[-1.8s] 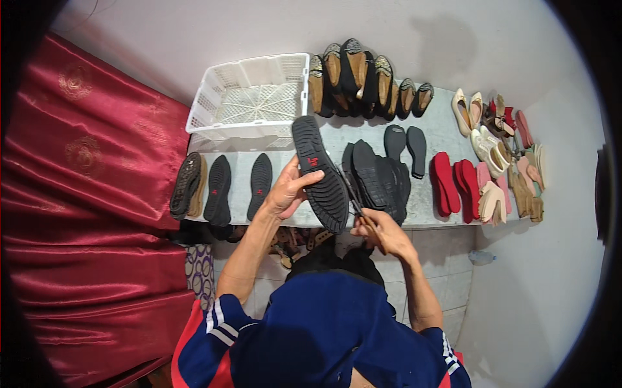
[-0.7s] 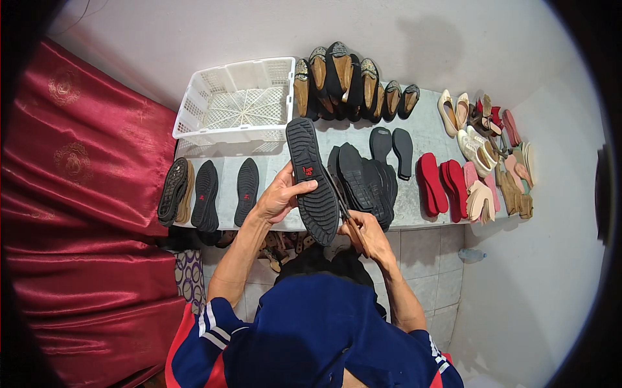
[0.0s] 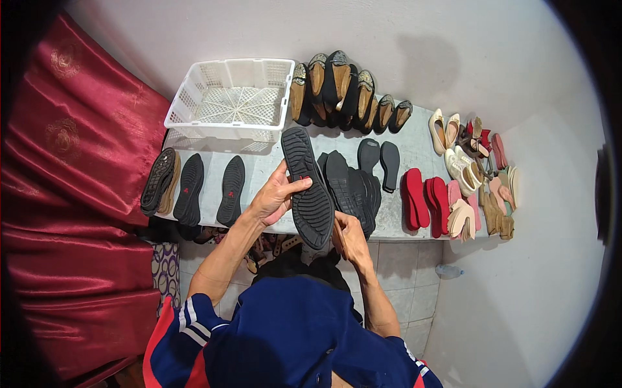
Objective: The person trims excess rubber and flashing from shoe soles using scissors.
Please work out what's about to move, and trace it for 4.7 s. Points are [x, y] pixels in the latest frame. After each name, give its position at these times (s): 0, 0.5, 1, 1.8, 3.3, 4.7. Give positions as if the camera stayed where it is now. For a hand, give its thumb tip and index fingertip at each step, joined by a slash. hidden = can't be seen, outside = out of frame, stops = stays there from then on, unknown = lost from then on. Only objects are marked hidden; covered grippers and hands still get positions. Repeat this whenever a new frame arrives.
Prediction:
black ribbed sole with red logo: [308, 188] [312, 194] [315, 201] [316, 211] [307, 203] [251, 141]
metal scissors: [337, 227] [339, 228] [338, 223] [337, 217] [332, 199] [320, 196]
left hand: [309, 181]/[306, 156] [312, 188]/[312, 163] [310, 183]/[308, 164] [311, 190]/[311, 170] [309, 194]/[316, 184] [261, 161]/[264, 152]
right hand: [327, 223]/[332, 229] [326, 215]/[329, 223] [322, 222]/[324, 216] [326, 217]/[338, 220] [312, 219]/[345, 209] [304, 207]/[328, 212]

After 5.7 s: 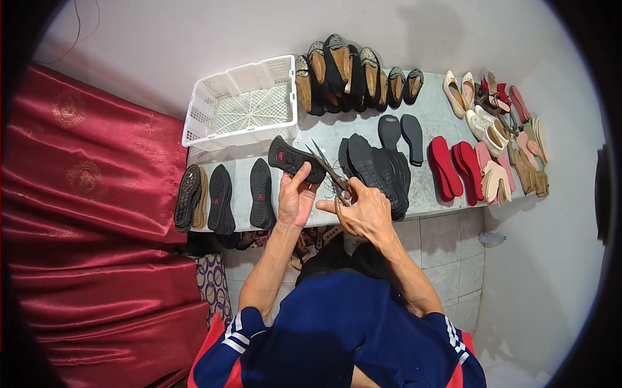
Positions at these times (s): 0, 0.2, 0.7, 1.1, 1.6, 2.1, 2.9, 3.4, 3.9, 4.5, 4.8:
black ribbed sole with red logo: [293, 159] [292, 162] [265, 186] [260, 195] hidden hidden hidden hidden hidden hidden hidden
metal scissors: [339, 183] [336, 187] [331, 204] [300, 193] [302, 192] stops
small stack of black ribbed soles: [261, 194] [261, 194] [261, 194] [253, 196] [262, 189] [259, 192] [246, 191] [268, 201] [283, 210] stops
pile of black rubber trimmings: [333, 182] [333, 182] [333, 182] [333, 182] [333, 182] [333, 182] [340, 197] [335, 194] stops
left hand: [303, 164]/[301, 156] [303, 173]/[301, 161] [277, 209]/[255, 194] [264, 199]/[245, 200] [277, 197]/[257, 193] [273, 209]/[254, 189] [255, 197]/[250, 196] [272, 199]/[279, 202] [280, 213]/[289, 210] [280, 214]/[288, 210] [274, 213]/[281, 210]
right hand: [321, 205]/[355, 201] [326, 210]/[359, 211] [325, 213]/[348, 216] [310, 204]/[318, 190] [317, 199]/[320, 188] [318, 199]/[320, 189] [327, 185]/[322, 170] [279, 216]/[294, 194] [293, 216]/[305, 201] [284, 226]/[305, 199] [293, 208]/[306, 194]

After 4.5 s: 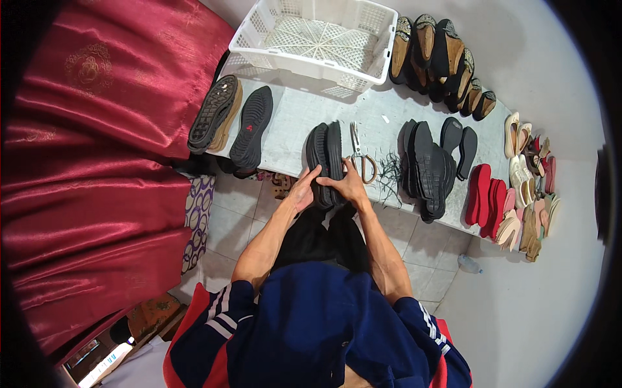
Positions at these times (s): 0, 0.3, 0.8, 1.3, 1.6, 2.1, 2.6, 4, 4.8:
small stack of black ribbed soles: [326, 164] [323, 162] [306, 149] [306, 140] [297, 129] [280, 131] hidden [285, 129] [285, 129]
thick stack of black ribbed soles: [251, 128] [251, 128] [251, 128] [251, 128] [264, 123] [244, 133] [300, 146] [353, 171] [352, 172]
left hand: [317, 166]/[323, 163] [310, 162]/[317, 160] [305, 148]/[304, 148] [270, 128]/[252, 117] [255, 131]/[253, 136] [253, 130]/[253, 132] [287, 139]/[310, 137] [346, 176]/[352, 168] [343, 180]/[349, 169]
right hand: [319, 181]/[345, 158] [334, 166]/[347, 153] [306, 172]/[322, 145] [295, 143]/[309, 136] [278, 134]/[293, 126] [283, 135]/[310, 127] [306, 158]/[315, 148] [360, 188]/[362, 166] [365, 181]/[361, 174]

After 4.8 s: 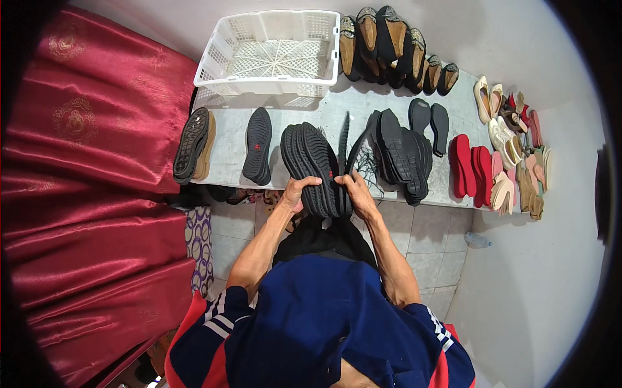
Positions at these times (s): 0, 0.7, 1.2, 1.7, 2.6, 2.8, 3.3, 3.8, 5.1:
metal scissors: [327, 155] [327, 155] [327, 155] [327, 155] [327, 155] [327, 155] [327, 155] [327, 154] [347, 171]
thick stack of black ribbed soles: [320, 171] [321, 173] [325, 175] [321, 174] [305, 148] [307, 160] [302, 203] [213, 137] [227, 143]
left hand: [318, 183]/[323, 171] [325, 180]/[326, 163] [311, 179]/[316, 170] [313, 176]/[325, 171] [304, 174]/[300, 144] [294, 187]/[311, 167] [294, 204]/[315, 208] [209, 137]/[220, 142] [246, 139]/[240, 138]
right hand: [338, 178]/[336, 174] [326, 187]/[337, 165] [343, 182]/[347, 164] [335, 169]/[337, 159] [306, 165]/[316, 137] [332, 144]/[337, 120] [304, 151]/[299, 146] [323, 155]/[324, 155] [350, 190]/[355, 175]

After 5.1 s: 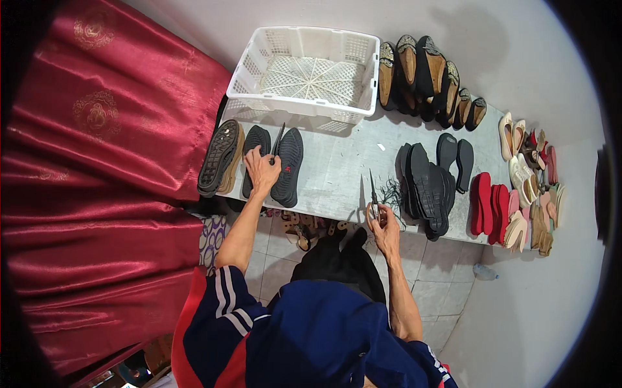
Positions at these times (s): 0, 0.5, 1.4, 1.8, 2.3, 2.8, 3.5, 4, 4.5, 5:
metal scissors: [374, 203] [360, 206] [361, 201] [348, 186] [336, 175] stops
stack of wide black grid soles: [418, 181] [418, 181] [418, 181] [418, 181] [418, 181] [418, 181] [418, 181] [426, 185] [437, 186] [397, 182]
stack of wide black grid soles: [442, 203] [442, 203] [442, 203] [442, 203] [442, 203] [442, 203] [429, 200] [437, 201] [445, 205] [456, 199]
left hand: [275, 157]/[269, 156] [249, 159]/[237, 158] [256, 188]/[247, 149] [299, 200]/[268, 179] [283, 198]/[252, 179] [379, 184]/[378, 166] [393, 189]/[383, 185] [418, 191]/[400, 175] [427, 202]/[418, 168] [377, 186]/[368, 166]
right hand: [375, 221]/[380, 207] [364, 223]/[368, 207] [363, 219]/[368, 204] [348, 204]/[355, 190] [357, 175]/[365, 161] [401, 252]/[406, 244] [429, 201]/[434, 207] [432, 211]/[443, 195] [441, 221]/[460, 199] [452, 201]/[463, 187]

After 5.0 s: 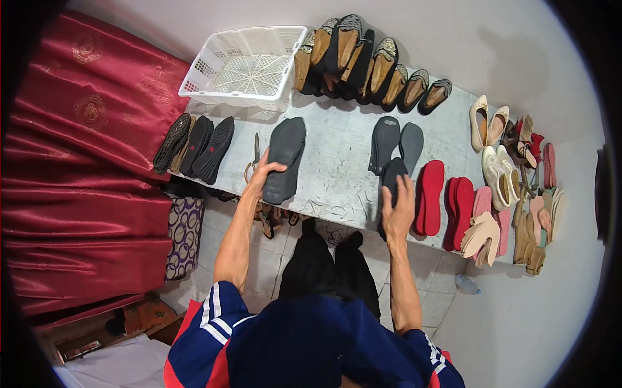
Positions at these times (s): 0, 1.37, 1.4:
stack of wide black grid soles: [283, 161] [267, 167] [270, 163]
stack of wide black grid soles: [392, 190] [394, 203] [394, 203]
left hand: [283, 168]/[283, 150] [256, 181]/[264, 169] [262, 177]/[270, 164]
right hand: [383, 192]/[399, 176] [313, 233]/[312, 211] [317, 230]/[316, 208]

